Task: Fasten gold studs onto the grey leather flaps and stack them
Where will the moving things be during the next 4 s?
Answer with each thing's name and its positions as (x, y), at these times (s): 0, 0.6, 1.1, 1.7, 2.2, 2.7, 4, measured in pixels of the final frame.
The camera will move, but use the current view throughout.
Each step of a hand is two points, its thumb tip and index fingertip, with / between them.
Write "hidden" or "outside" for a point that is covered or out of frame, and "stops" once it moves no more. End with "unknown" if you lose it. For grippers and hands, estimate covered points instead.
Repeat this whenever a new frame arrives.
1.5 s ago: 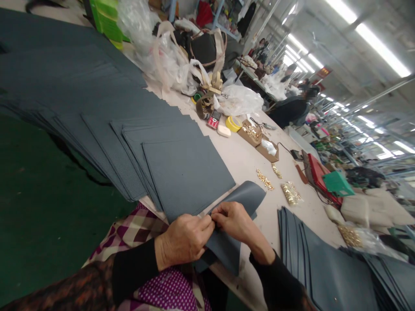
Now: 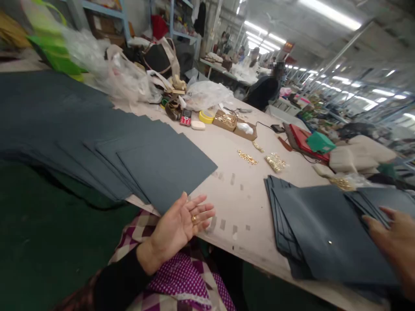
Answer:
grey leather flap: (331, 233) (302, 194) stops
grey leather flap: (167, 168) (167, 168) (172, 170) (175, 199) (174, 204) (209, 198) (213, 192)
left hand: (189, 193)/(208, 196) (165, 186)/(193, 187) (129, 210)/(139, 207) (156, 196)/(164, 193) (160, 209)/(164, 201) (182, 210)/(198, 192) (184, 214)/(196, 194)
right hand: (356, 212)/(359, 204) (182, 215)/(176, 217) (173, 184)/(172, 188) (168, 196)/(172, 198) (170, 192)/(179, 190) (206, 182)/(207, 184) (240, 155)/(238, 159)

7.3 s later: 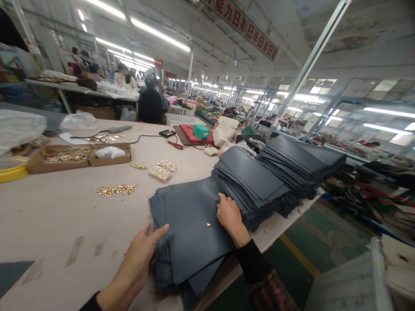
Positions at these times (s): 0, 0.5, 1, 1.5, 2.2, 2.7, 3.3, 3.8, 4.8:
grey leather flap: (195, 223) (185, 236) (191, 227) (190, 225) (188, 221) (191, 230) (188, 229) (193, 227) (195, 222)
stack of grey leather flaps: (190, 237) (183, 249) (189, 243) (187, 240) (188, 233) (190, 243) (186, 242) (192, 242) (194, 239)
left hand: (168, 225)/(162, 219) (163, 236)/(157, 228) (162, 225)/(155, 212) (155, 207)/(148, 198) (188, 191)/(185, 189) (189, 191)/(183, 190) (149, 197)/(146, 195) (173, 214)/(160, 206) unknown
right hand: (221, 204)/(220, 196) (214, 205)/(217, 197) (217, 207)/(219, 199) (226, 217)/(229, 205) (190, 252)/(206, 230) (221, 270)/(234, 254) (223, 224)/(226, 209) (207, 199)/(213, 193) (207, 201)/(213, 194)

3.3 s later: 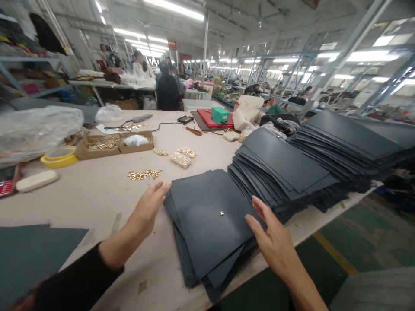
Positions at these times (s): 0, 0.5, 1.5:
grey leather flap: (211, 216) (215, 213) (216, 208)
stack of grey leather flaps: (209, 230) (215, 228) (216, 224)
left hand: (171, 182)/(168, 180) (195, 200)/(182, 191) unknown
right hand: (249, 215)/(252, 198) (229, 186)/(235, 180) (230, 188)/(235, 181)

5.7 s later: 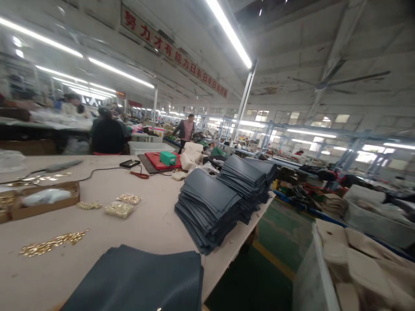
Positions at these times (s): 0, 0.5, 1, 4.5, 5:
grey leather flap: hidden (178, 194) (220, 180) (199, 180) (199, 180)
stack of grey leather flaps: hidden (175, 207) (216, 187) (194, 188) (194, 188)

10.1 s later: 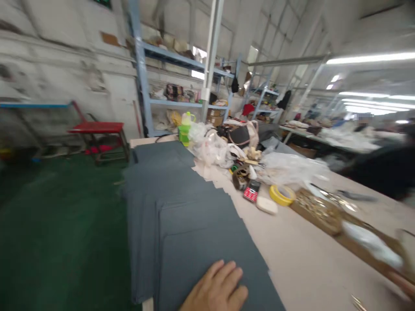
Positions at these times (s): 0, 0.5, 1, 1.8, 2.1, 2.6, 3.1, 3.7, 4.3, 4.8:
small bunch of gold studs: hidden (268, 247) (254, 235) (251, 221) (249, 222) (255, 227) (253, 226) (253, 219) (256, 223) (256, 230)
left hand: (237, 307)/(243, 290) (243, 242)/(245, 247) (256, 215)/(254, 219) (251, 207)/(252, 211) (254, 211)/(255, 216) (262, 215)/(261, 219) (259, 211)/(258, 215) (254, 209)/(255, 214) (260, 213)/(258, 219) (262, 217)/(258, 226)

